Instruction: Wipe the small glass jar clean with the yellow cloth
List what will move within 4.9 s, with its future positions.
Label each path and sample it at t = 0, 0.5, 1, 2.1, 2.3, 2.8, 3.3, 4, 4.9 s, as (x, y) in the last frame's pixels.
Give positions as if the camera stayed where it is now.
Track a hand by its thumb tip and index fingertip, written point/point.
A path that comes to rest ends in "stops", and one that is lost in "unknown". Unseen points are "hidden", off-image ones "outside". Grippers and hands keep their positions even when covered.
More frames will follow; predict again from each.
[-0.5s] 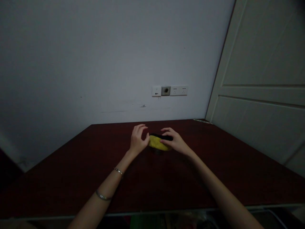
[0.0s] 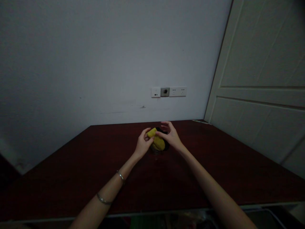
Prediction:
yellow cloth with black trim: (158, 139) (165, 132) (158, 138) (158, 142) (158, 141) (159, 144) (156, 138) (158, 142) (162, 144)
left hand: (154, 137)/(151, 129) (154, 142)/(148, 130) (161, 156)/(151, 135) (160, 154)/(150, 138) (161, 154)/(150, 138) (161, 155)/(150, 138) (160, 155)/(155, 141) stops
right hand: (157, 132)/(160, 123) (164, 129)/(165, 126) (159, 140)/(154, 137) (158, 144)/(154, 140) (159, 143)/(154, 141) (165, 146)/(154, 143) (160, 145)/(157, 148) (164, 148)/(158, 148) (162, 143)/(162, 142)

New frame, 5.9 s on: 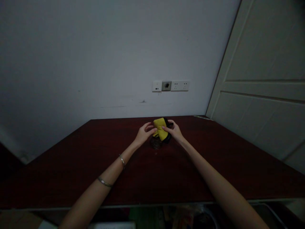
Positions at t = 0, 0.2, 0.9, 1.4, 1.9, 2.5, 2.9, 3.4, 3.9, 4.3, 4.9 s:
yellow cloth with black trim: (161, 129) (159, 131) (155, 133) (153, 138) (152, 137) (154, 141) (151, 140) (150, 121) (159, 122) (166, 125) (156, 138)
left hand: (156, 129)/(153, 123) (157, 129)/(156, 126) (151, 134)/(156, 134) (147, 143)/(157, 144) (150, 141)/(155, 143) (154, 146)/(158, 138) (153, 141)/(156, 134) (148, 122)/(148, 113) (158, 124)/(155, 114) (153, 145)/(151, 128) (157, 150)/(153, 130)
right hand: (163, 127)/(166, 123) (160, 129)/(164, 125) (157, 149)/(158, 126) (155, 149)/(157, 130) (155, 149)/(157, 131) (155, 149)/(156, 133) (155, 149)/(155, 132) (156, 148)/(158, 129) (158, 121)/(159, 117) (165, 122)/(164, 118) (154, 138)/(150, 134)

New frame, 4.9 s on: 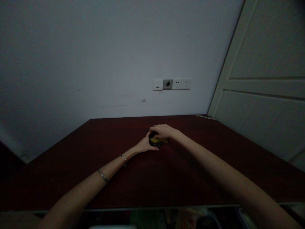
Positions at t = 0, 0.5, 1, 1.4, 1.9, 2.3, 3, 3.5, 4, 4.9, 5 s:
yellow cloth with black trim: (157, 137) (158, 139) (159, 138) (162, 134) (157, 137) (157, 135) (158, 140) (161, 140) (164, 127) (151, 118) (154, 123)
left hand: (158, 150)/(154, 130) (158, 150)/(154, 133) (159, 150)/(154, 135) (159, 150)/(155, 136) (158, 150)/(153, 134) (158, 150)/(154, 133) (158, 150)/(153, 133) (159, 150)/(154, 133) (159, 150)/(152, 130) (151, 120)/(151, 116) (151, 125)/(155, 122)
right hand: (155, 138)/(150, 134) (155, 139)/(153, 129) (156, 140)/(156, 134) (158, 134)/(155, 130) (163, 142)/(155, 142) (165, 142)/(155, 143) (161, 145)/(158, 143) (161, 139)/(159, 141) (167, 125)/(163, 123) (162, 134)/(163, 123) (160, 141)/(160, 127)

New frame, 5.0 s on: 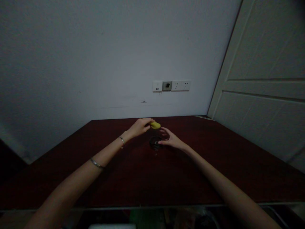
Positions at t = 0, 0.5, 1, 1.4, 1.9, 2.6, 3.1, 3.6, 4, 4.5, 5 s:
yellow cloth with black trim: (153, 125) (153, 136) (151, 134) (150, 137) (152, 138) (154, 122) (167, 123) (157, 134) (157, 138) (160, 140) (159, 143)
left hand: (151, 126)/(155, 123) (151, 143)/(156, 144) (151, 141)/(155, 144) (153, 141)/(158, 138) (151, 138)/(158, 136) (148, 123)/(152, 113) (155, 137)/(151, 124) (158, 149)/(151, 130) (159, 149)/(154, 134) (159, 149)/(150, 133) (159, 149)/(152, 133)
right hand: (160, 142)/(160, 128) (155, 149)/(157, 133) (155, 149)/(157, 135) (155, 148)/(157, 136) (155, 149)/(157, 135) (161, 131)/(162, 124) (168, 121)/(168, 117) (162, 135)/(153, 132) (163, 138)/(152, 137) (167, 143)/(157, 137) (164, 146)/(157, 143)

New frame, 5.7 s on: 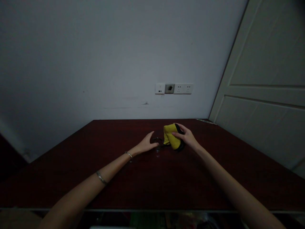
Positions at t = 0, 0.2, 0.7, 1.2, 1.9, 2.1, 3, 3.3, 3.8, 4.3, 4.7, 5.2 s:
yellow cloth with black trim: (173, 137) (170, 137) (153, 122) (155, 138) (155, 140) (154, 142) (154, 144) (154, 132) (163, 137) (157, 143) (161, 142) (165, 142)
left hand: (159, 148)/(155, 132) (161, 136)/(161, 130) (154, 125)/(154, 121) (152, 140)/(159, 135) (152, 142)/(160, 142) (153, 144)/(160, 143) (155, 139)/(160, 137) (154, 126)/(155, 124) (159, 132)/(159, 127) (160, 152)/(154, 134) (158, 150)/(156, 138) (160, 152)/(156, 139)
right hand: (172, 133)/(173, 125) (170, 133)/(171, 124) (164, 147)/(166, 128) (156, 152)/(158, 135) (156, 152)/(160, 136) (156, 152)/(160, 136) (155, 153)/(159, 135) (163, 144)/(164, 129) (166, 131)/(164, 128) (159, 147)/(154, 140) (164, 150)/(153, 145) (169, 148)/(159, 143)

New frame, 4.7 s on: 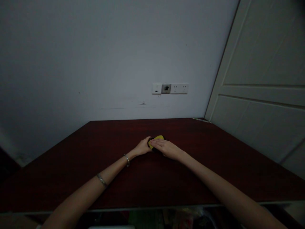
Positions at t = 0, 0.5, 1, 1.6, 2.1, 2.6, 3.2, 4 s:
yellow cloth with black trim: (157, 141) (162, 141) (166, 139) (167, 138) (167, 138) (167, 135) (155, 132) (155, 132)
small glass jar: (151, 144) (153, 143) (154, 143) (156, 143) (155, 143) (152, 138) stops
left hand: (155, 150)/(153, 138) (156, 151)/(153, 139) (156, 151)/(153, 138) (159, 153)/(156, 139) (159, 153)/(156, 141) (157, 147)/(153, 132) (157, 146)/(152, 131) (158, 144)/(154, 135)
right hand: (161, 149)/(149, 145) (165, 146)/(156, 143) (174, 143)/(163, 135) (173, 142)/(165, 133) (173, 141)/(165, 133) (167, 131)/(165, 126) (154, 132)/(151, 126) (155, 132)/(151, 129)

